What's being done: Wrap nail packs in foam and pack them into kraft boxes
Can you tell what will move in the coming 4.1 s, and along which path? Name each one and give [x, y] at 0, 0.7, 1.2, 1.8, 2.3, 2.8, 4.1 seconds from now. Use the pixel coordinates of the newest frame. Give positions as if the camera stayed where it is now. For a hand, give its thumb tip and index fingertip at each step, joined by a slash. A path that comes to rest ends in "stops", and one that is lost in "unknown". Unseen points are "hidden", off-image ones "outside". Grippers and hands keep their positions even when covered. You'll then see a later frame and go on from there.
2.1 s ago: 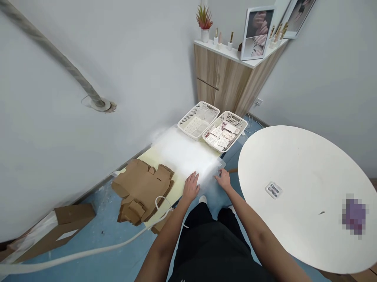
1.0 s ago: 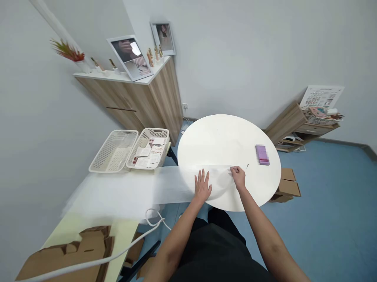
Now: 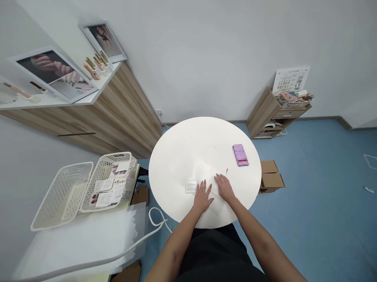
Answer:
white foam sheet: [206, 183] [208, 182] [209, 185] [209, 185] [214, 184] stops
small clear nail pack: [191, 187] [191, 187] [200, 186] [211, 184] [213, 184] [214, 183] hidden
left hand: [213, 197]/[212, 184] [205, 190]/[207, 179] [197, 192]/[197, 177] [213, 189]/[214, 176] [215, 197]/[216, 186] [208, 191]/[209, 193] [213, 192]/[214, 182]
right hand: [220, 185]/[215, 177] [212, 188]/[217, 177] [214, 191]/[214, 180] [220, 197]/[219, 188] [225, 203]/[223, 202] [226, 187]/[224, 189] [220, 191]/[214, 185]

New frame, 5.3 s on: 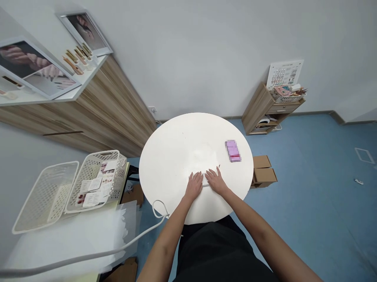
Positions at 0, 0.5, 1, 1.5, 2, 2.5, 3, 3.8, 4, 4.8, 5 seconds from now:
left hand: [201, 183]/[204, 175] [204, 188]/[206, 179] [203, 182]/[204, 183] [200, 180]/[203, 175] [201, 188]/[205, 178] [207, 193]/[210, 181] [200, 190]/[201, 176] [192, 187]/[186, 185] [196, 184]/[195, 184] [200, 184]/[202, 183] [201, 185]/[204, 182]
right hand: [209, 181]/[204, 175] [210, 187]/[206, 178] [209, 183]/[207, 182] [208, 178]/[205, 174] [210, 188]/[206, 178] [218, 182]/[219, 181] [209, 184]/[206, 184] [207, 187]/[202, 180] [207, 189]/[202, 180] [210, 185]/[202, 180] [210, 186]/[203, 175]

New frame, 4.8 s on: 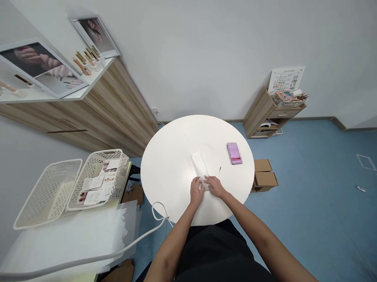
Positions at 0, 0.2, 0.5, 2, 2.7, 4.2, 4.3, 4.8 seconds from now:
white foam sheet: [201, 172] [203, 172] [202, 172] [203, 167] [204, 160] [207, 161] stops
left hand: [201, 185]/[203, 184] [202, 187]/[205, 184] [207, 194]/[207, 186] [199, 169]/[200, 164] [206, 172]/[206, 162] outside outside outside
right hand: [210, 187]/[203, 181] [211, 188]/[204, 177] [210, 187]/[202, 175] [206, 174]/[202, 168] [208, 159]/[210, 158] outside outside outside

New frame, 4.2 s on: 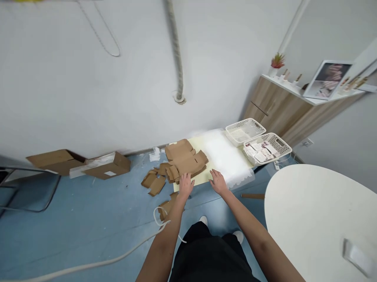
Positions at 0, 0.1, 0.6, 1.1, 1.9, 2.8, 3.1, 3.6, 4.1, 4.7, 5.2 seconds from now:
brown kraft box: [186, 159] [186, 159] [183, 160] [182, 159] [180, 152] [354, 224] [330, 224] [321, 222] [321, 220] [315, 219] [316, 219]
left hand: [192, 180]/[192, 175] [190, 180]/[189, 174] [182, 182]/[180, 175] [180, 177]/[177, 176] [173, 165]/[179, 158] [306, 206]/[320, 210] [290, 213]/[299, 217] [298, 229]/[301, 230] [296, 227]/[297, 232] [294, 227]/[298, 233] [291, 224]/[310, 220]
right hand: [211, 179]/[209, 171] [207, 179]/[205, 171] [191, 178]/[189, 171] [192, 173]/[190, 170] unknown

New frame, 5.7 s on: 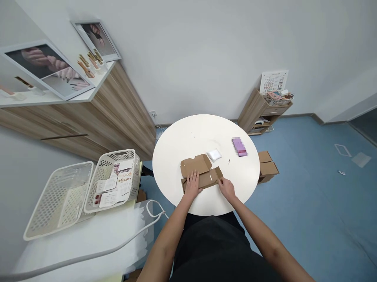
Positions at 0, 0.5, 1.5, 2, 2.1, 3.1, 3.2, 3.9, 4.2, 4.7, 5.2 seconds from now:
left hand: [202, 188]/[200, 171] [202, 188]/[200, 171] [202, 189]/[199, 169] [202, 189]/[199, 170] [202, 189]/[199, 170] [203, 189]/[199, 170] [203, 189]/[199, 170] [187, 190]/[186, 192] [189, 188]/[190, 189] [183, 180]/[183, 179] [189, 179]/[189, 180]
right hand: [219, 179]/[219, 181] [213, 180]/[213, 182] [208, 177]/[212, 179] [207, 178]/[212, 178] [207, 178]/[212, 178] [204, 187]/[199, 171] stops

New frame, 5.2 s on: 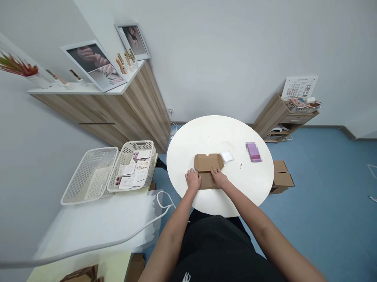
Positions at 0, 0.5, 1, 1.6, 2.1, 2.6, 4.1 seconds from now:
white foam sheet: [227, 157] [227, 157] [227, 157] [227, 157] [227, 157] [227, 157] [213, 154]
brown kraft box: [208, 172] [207, 172] [208, 172] [208, 171] [209, 171] [209, 171] [203, 160]
left hand: [199, 175]/[198, 177] [196, 178]/[187, 171] [197, 179]/[197, 176] [200, 181]/[199, 177] [205, 179]/[197, 167] unknown
right hand: [214, 187]/[209, 169] [214, 188]/[209, 170] [214, 188]/[209, 170] [214, 188]/[210, 169] [213, 189]/[210, 170] [224, 163]/[223, 163] [214, 156]/[217, 153]

